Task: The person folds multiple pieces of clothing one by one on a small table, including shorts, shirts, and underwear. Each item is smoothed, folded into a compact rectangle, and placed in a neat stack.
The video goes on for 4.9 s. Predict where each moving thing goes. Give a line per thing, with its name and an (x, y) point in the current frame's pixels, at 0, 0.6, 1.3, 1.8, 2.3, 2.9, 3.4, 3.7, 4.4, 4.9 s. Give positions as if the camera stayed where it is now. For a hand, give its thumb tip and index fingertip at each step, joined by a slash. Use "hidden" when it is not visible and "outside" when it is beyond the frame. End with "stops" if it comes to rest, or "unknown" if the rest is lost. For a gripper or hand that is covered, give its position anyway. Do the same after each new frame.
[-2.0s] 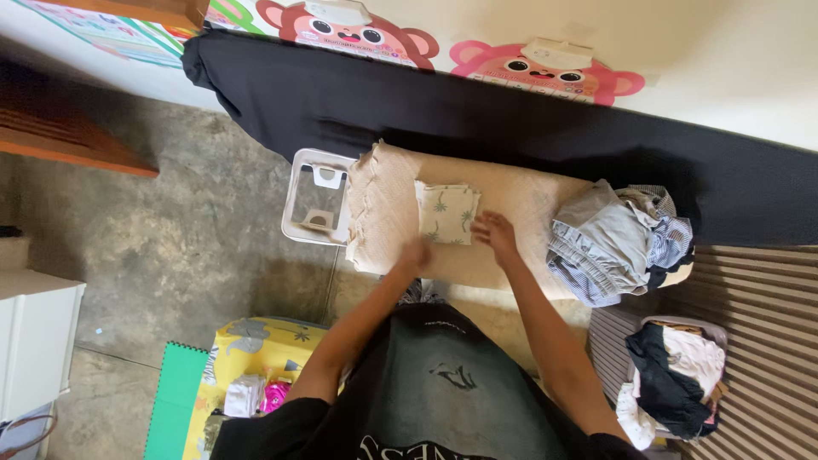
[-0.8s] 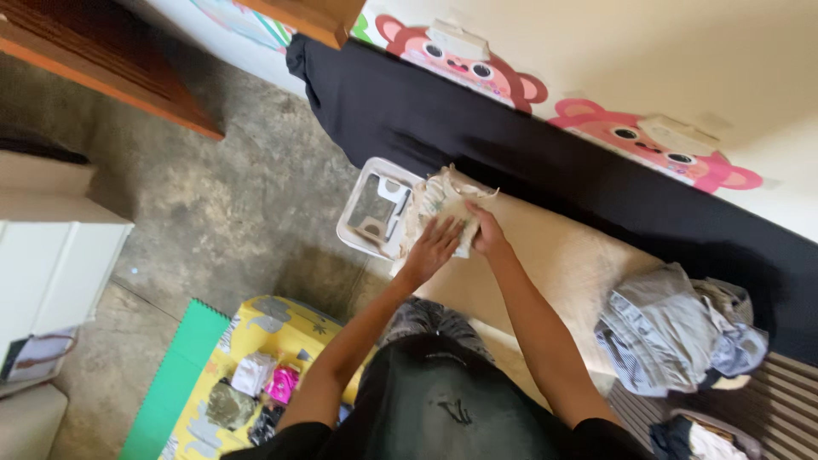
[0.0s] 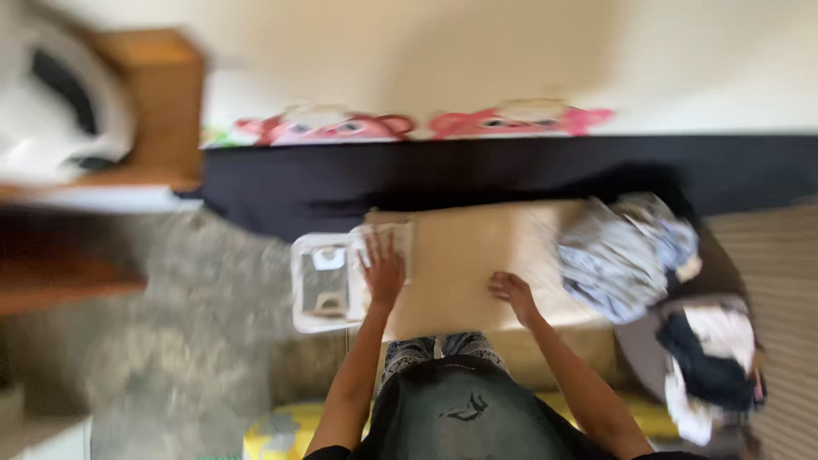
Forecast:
small white leaf-print garment: (387, 252) (420, 256) (450, 282) stops
light grey elastic-waist shorts: (607, 256) (607, 256) (604, 248) (644, 243) (604, 243) (561, 211) (528, 189) (510, 253) (508, 249) (537, 224)
blue-grey striped shirt: (613, 296) (593, 283) (732, 263) stops
left hand: (401, 256)/(390, 235) (426, 255)/(410, 229) (597, 288)/(594, 262) (602, 246)/(617, 221) (555, 247)/(577, 229) (505, 241)/(502, 221) (467, 248)/(473, 235) (488, 335)/(494, 321) (496, 330)/(495, 316) (607, 270)/(589, 265)
right hand: (499, 271)/(492, 269) (622, 290)/(622, 291) (638, 294)/(639, 268) (810, 237)/(801, 206) outside/(813, 197) (778, 161)/(747, 143) (681, 188)/(666, 175) (611, 305)/(596, 293) (608, 294)/(609, 275) (616, 249)/(622, 242)

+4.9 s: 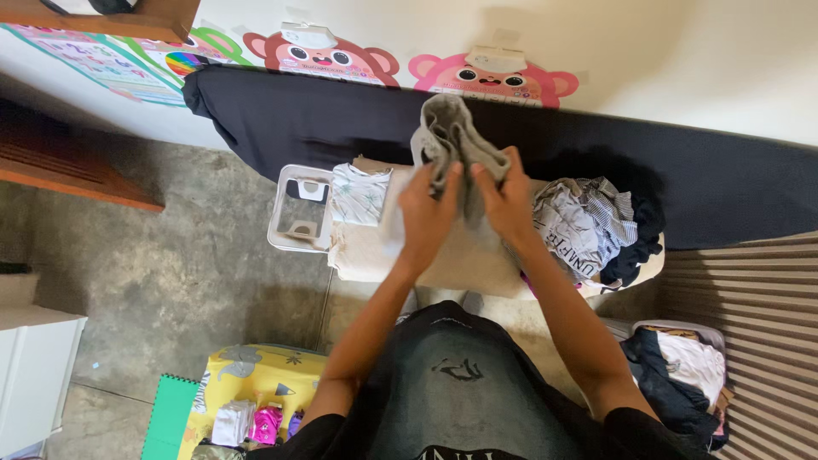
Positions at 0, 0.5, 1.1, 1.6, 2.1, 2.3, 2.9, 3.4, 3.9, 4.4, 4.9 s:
light grey elastic-waist shorts: (450, 160) (457, 192) (450, 159) (440, 223) (436, 230) (432, 218) (446, 216) (451, 222) (450, 223) (448, 225) (419, 223)
left hand: (456, 172)/(448, 171) (439, 195)/(403, 146) (411, 184)/(422, 153) (415, 290)/(422, 270) (413, 278)/(414, 258) (408, 240)/(404, 226) (407, 192)/(401, 183) (440, 217)/(437, 193) (427, 219)/(413, 197) (426, 211)/(404, 216) (387, 223)/(380, 222)
right hand: (481, 166)/(492, 164) (473, 181)/(474, 156) (493, 183)/(485, 148) (473, 292)/(464, 268) (464, 274)/(471, 254) (461, 234)/(470, 221) (479, 196)/(487, 189) (449, 221)/(456, 197) (470, 221)/(488, 199) (467, 216)/(479, 217) (436, 209)/(443, 205)

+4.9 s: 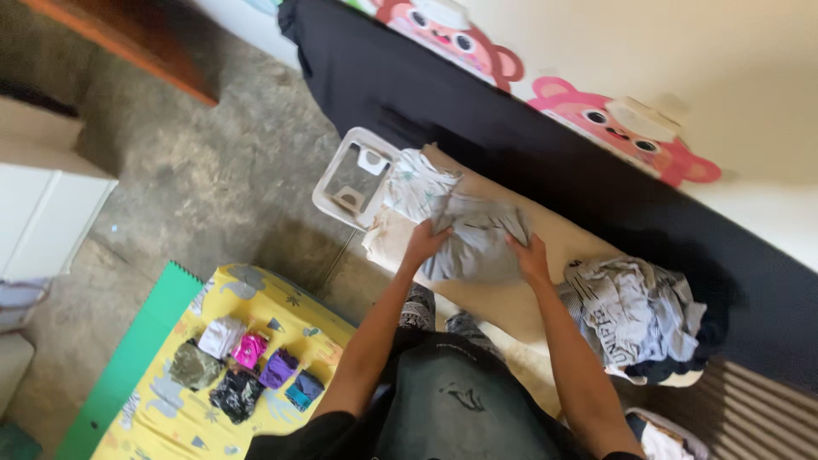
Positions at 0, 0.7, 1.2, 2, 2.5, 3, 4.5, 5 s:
light grey elastic-waist shorts: (474, 238) (352, 193) (353, 175) stops
grey MUNAFIE underwear: (621, 310) (621, 310) (621, 310) (621, 310) (631, 297) (641, 291) (576, 231) (619, 210)
blue-grey striped shirt: (668, 317) (668, 317) (668, 317) (668, 317) (671, 297) (680, 307) (674, 315) (674, 315)
left hand: (450, 231)/(441, 225) (323, 204)/(322, 217) (301, 234)/(313, 238) (520, 273)/(520, 275) (607, 317)/(636, 300) (638, 337)/(658, 289) (508, 207)/(526, 193) (548, 223)/(559, 207)
right hand: (504, 236)/(510, 233) (347, 154)/(352, 135) (394, 128)/(394, 120) (656, 321)/(674, 314) (724, 315)/(731, 313) (749, 305)/(747, 299) (674, 241)/(661, 233) (675, 214)/(729, 183)

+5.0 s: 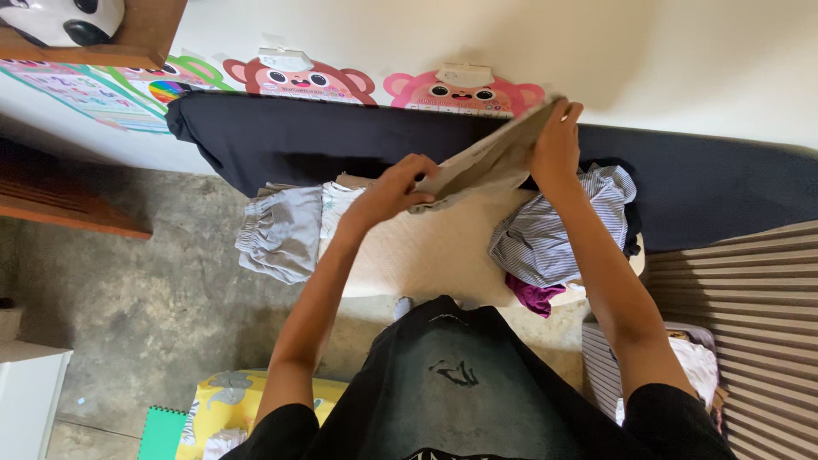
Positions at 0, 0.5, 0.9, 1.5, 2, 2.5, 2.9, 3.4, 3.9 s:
grey MUNAFIE underwear: (486, 162) (451, 176) (453, 213) (451, 231) (456, 232) (456, 233) (456, 237) (452, 239) (450, 241)
left hand: (424, 195)/(426, 178) (374, 167)/(356, 165) (385, 231)/(379, 224) (395, 242)/(389, 245) (434, 268)/(420, 247) (421, 255)/(407, 244) (410, 258)/(407, 256) (399, 283)/(396, 280) (393, 312)/(392, 305)
right hand: (531, 146)/(552, 105) (542, 152)/(519, 148) (545, 177)/(532, 183) (470, 223)/(470, 221) (443, 258)/(447, 255) (449, 265)/(454, 257) (463, 252)/(467, 247) (464, 248)/(470, 244) (462, 267)/(468, 262)

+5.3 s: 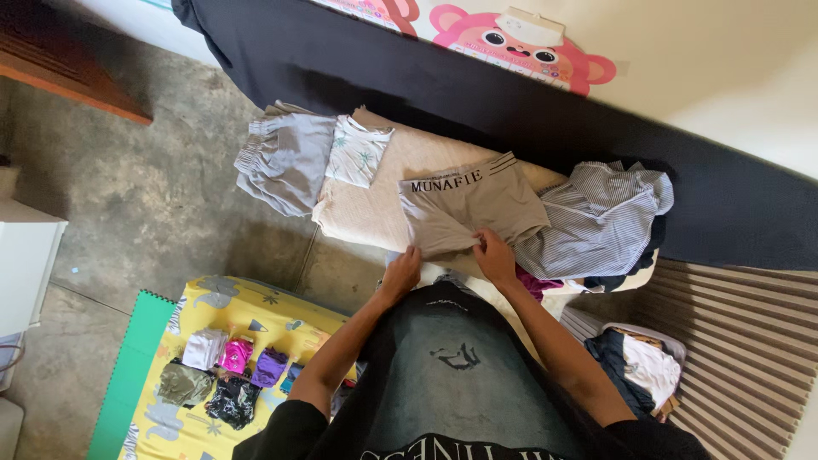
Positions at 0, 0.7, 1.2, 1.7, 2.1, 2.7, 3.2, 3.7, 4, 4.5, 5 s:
grey MUNAFIE underwear: (469, 207) (469, 210) (475, 206) (481, 210) (489, 212) (503, 222) (489, 228) (520, 148) (511, 139) (491, 134) (487, 130)
left hand: (415, 263)/(418, 252) (403, 197)/(407, 180) (408, 195)/(407, 183) (408, 203)/(416, 186) (425, 216)/(434, 206) (475, 215)/(481, 199) (482, 175)/(490, 174) (441, 93)/(447, 86) (431, 109)/(433, 101) (409, 101)/(402, 100) (406, 96)/(399, 79)
right hand: (475, 245)/(477, 236) (462, 253)/(468, 237) (435, 239)/(438, 229) (436, 227)/(439, 210) (442, 231)/(443, 204) (449, 262)/(453, 265) (478, 286)/(481, 286) (606, 193)/(620, 215) (625, 141)/(633, 136) (596, 139)/(601, 135) (579, 119)/(584, 105)

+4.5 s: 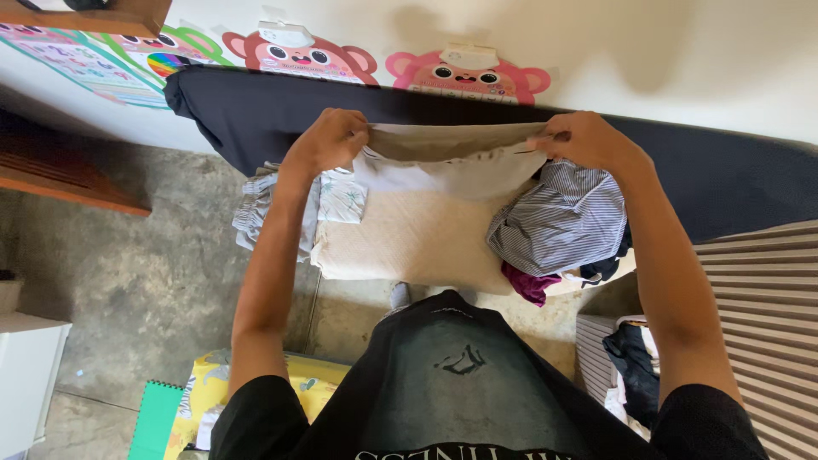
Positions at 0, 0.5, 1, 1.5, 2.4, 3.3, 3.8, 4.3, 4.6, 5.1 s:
grey MUNAFIE underwear: (447, 158) (445, 156) (436, 155) (431, 245) (419, 237) (419, 229) (372, 211) (408, 242) (402, 240) (427, 246)
left hand: (370, 142)/(364, 142) (368, 139)/(360, 126) (362, 151)/(360, 139) (372, 286)/(373, 279) (361, 232)/(355, 236) (368, 229)/(363, 239) (397, 225)/(393, 222) (462, 243)/(456, 240) (437, 248)/(435, 250) (471, 290)/(483, 270)
right hand: (541, 148)/(545, 145) (522, 134)/(524, 122) (522, 140)/(523, 132) (495, 271)/(487, 265) (469, 228)/(474, 217) (447, 258)/(446, 254) (428, 261)/(422, 258) (479, 239)/(475, 231) (450, 250)/(454, 230) (494, 250)/(517, 233)

